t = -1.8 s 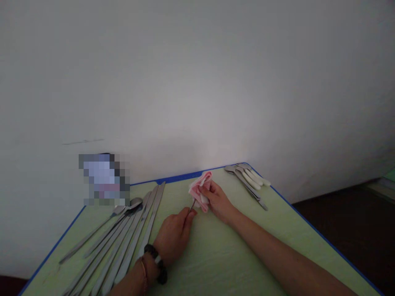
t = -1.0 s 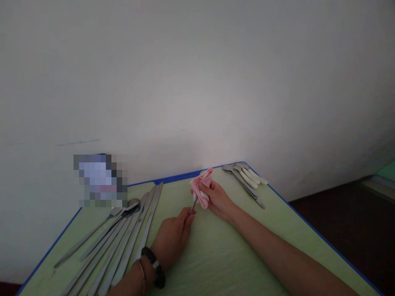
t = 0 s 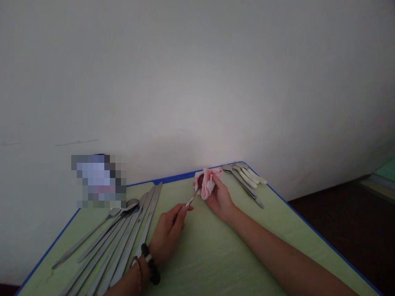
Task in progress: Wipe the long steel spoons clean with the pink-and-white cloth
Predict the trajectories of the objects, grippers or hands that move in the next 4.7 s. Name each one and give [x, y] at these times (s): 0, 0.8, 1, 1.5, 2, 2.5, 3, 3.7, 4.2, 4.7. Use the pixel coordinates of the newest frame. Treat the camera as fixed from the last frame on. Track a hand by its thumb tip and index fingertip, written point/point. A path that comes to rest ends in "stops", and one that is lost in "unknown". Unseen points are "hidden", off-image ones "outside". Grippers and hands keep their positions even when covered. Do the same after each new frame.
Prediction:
pink-and-white cloth: [207, 183] [203, 188] [202, 189] [207, 184] [206, 186] [204, 187] [207, 186] [204, 188] [206, 184] [200, 191]
long steel spoon with oval bowl: [190, 202] [192, 208] [189, 206] [194, 206] [194, 210] [189, 206] [193, 207] [190, 205] [193, 207] [192, 202]
left hand: [187, 205]/[191, 206] [190, 214]/[196, 214] [188, 210]/[193, 211] [192, 215]/[198, 213] [193, 216]/[199, 214] [186, 210]/[192, 213] [191, 212]/[196, 215] [188, 208]/[192, 212] [190, 211]/[195, 215] [190, 211]/[194, 218]
right hand: [211, 173]/[204, 174] [198, 183]/[197, 185] [198, 185]/[196, 186] [206, 175]/[201, 180] [199, 181]/[198, 186] [200, 181]/[196, 186] [205, 176]/[201, 183] [201, 183]/[197, 183] [205, 175]/[199, 181] [200, 178]/[195, 185]

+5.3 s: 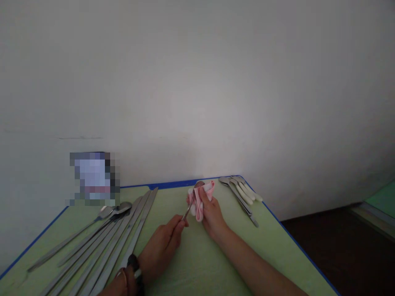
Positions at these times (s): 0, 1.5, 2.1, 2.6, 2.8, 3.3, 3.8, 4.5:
pink-and-white cloth: [200, 199] [203, 197] [197, 201] [196, 208] [195, 215] [191, 224] [191, 223] [195, 222]
long steel spoon with oval bowl: [188, 210] [193, 215] [191, 210] [194, 211] [193, 218] [190, 226] [177, 214] [173, 211]
left hand: [185, 220]/[188, 226] [189, 229]/[189, 237] [187, 225]/[185, 239] [173, 208]/[171, 219] [171, 206]/[171, 198] [177, 216]/[176, 197] [162, 199]/[163, 191] [146, 200]/[154, 191]
right hand: [200, 188]/[192, 194] [202, 186]/[197, 194] [200, 188]/[193, 197] [191, 196]/[190, 206] [186, 205]/[187, 216] [181, 220]/[183, 231] [181, 218]/[183, 231] [185, 216]/[186, 224]

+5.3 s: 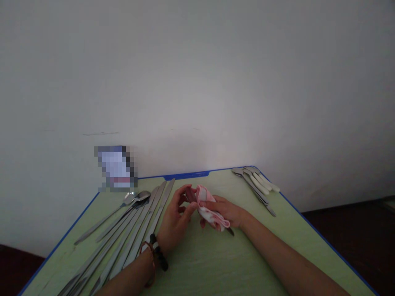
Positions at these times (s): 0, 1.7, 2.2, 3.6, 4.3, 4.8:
long steel spoon with oval bowl: [209, 210] [197, 207] [210, 220] [197, 204] [211, 214] [213, 215]
right hand: [200, 202]/[198, 209] [200, 211]/[202, 219] [197, 211]/[200, 217] [201, 205]/[200, 212] stops

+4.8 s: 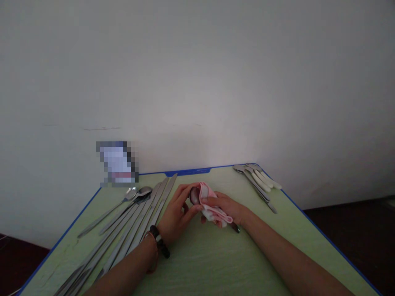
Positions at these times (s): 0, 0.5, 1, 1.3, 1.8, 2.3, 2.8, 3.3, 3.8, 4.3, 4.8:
pink-and-white cloth: [212, 206] [212, 207] [211, 206] [211, 205] [210, 205] [211, 205] [209, 205] [211, 205] [211, 205] [207, 210] [207, 212]
long steel spoon with oval bowl: [214, 210] [214, 210] [204, 202] [195, 196] [188, 192] [189, 192] [185, 190] [184, 187] [182, 191] [188, 196] [186, 194]
left hand: [199, 202]/[201, 185] [199, 202]/[200, 184] [188, 192]/[187, 179] [176, 182]/[178, 174] [176, 180]/[176, 176] [179, 181]/[183, 185] [173, 179]/[179, 182] [173, 177]/[177, 181] [173, 178]/[178, 184] [181, 182]/[186, 187] [178, 180]/[183, 186]
right hand: [201, 199]/[200, 206] [201, 199]/[200, 207] [200, 199]/[201, 207] [200, 198]/[202, 207] [200, 199]/[201, 207] [200, 200]/[201, 207] [199, 200]/[201, 208] [202, 192]/[200, 203] [202, 197]/[201, 204] [198, 206]/[199, 216] [199, 210]/[199, 219]

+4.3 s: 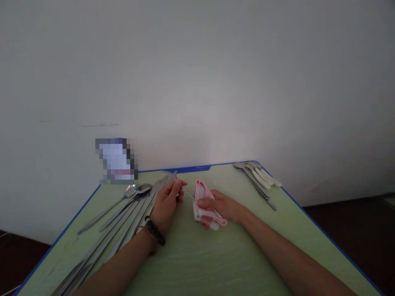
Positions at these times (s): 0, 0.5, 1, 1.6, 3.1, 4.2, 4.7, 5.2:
long steel spoon with oval bowl: [188, 193] [186, 192] [191, 196] [190, 195] [187, 198] [254, 165] [257, 178] [256, 180]
left hand: [180, 179]/[186, 184] [178, 177]/[183, 183] [189, 185]/[191, 194] [188, 184]/[189, 192] [182, 180]/[186, 190] [203, 207]/[205, 198] [202, 210]/[210, 202] [202, 211]/[208, 200]
right hand: [198, 203]/[199, 213] [199, 207]/[199, 216] [200, 206]/[201, 214] [199, 202]/[201, 213] [204, 184]/[199, 187] [251, 165]/[247, 166] [253, 173]/[253, 177] [253, 176]/[253, 178]

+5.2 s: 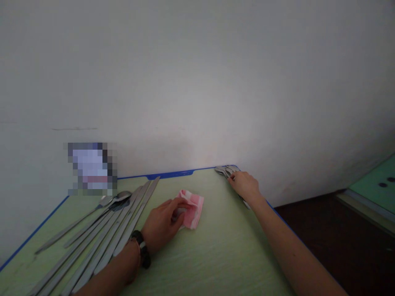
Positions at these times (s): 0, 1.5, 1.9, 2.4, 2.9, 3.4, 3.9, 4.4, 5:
pink-and-white cloth: [191, 210] [185, 209] [175, 204] [175, 204] [175, 204] [175, 205] [188, 184] [193, 178] [181, 189]
long steel spoon with squared bowl: [77, 222] [77, 222] [77, 223] [76, 225] [74, 226] [86, 214] [157, 212] [160, 211] [163, 217]
left hand: [182, 214]/[189, 203] [177, 210]/[179, 209] [133, 194]/[130, 195] [97, 208]/[97, 202] [103, 204]/[99, 203] [110, 208]/[100, 210] [171, 202]/[166, 216] [170, 203]/[169, 216] [171, 205]/[174, 212]
right hand: [230, 178]/[231, 180] [183, 195]/[184, 191] [182, 189]/[186, 189] [183, 191]/[186, 190] [183, 191]/[185, 190] [182, 191]/[184, 189] [200, 172]/[199, 175] [198, 173]/[204, 166] [190, 177]/[187, 184]

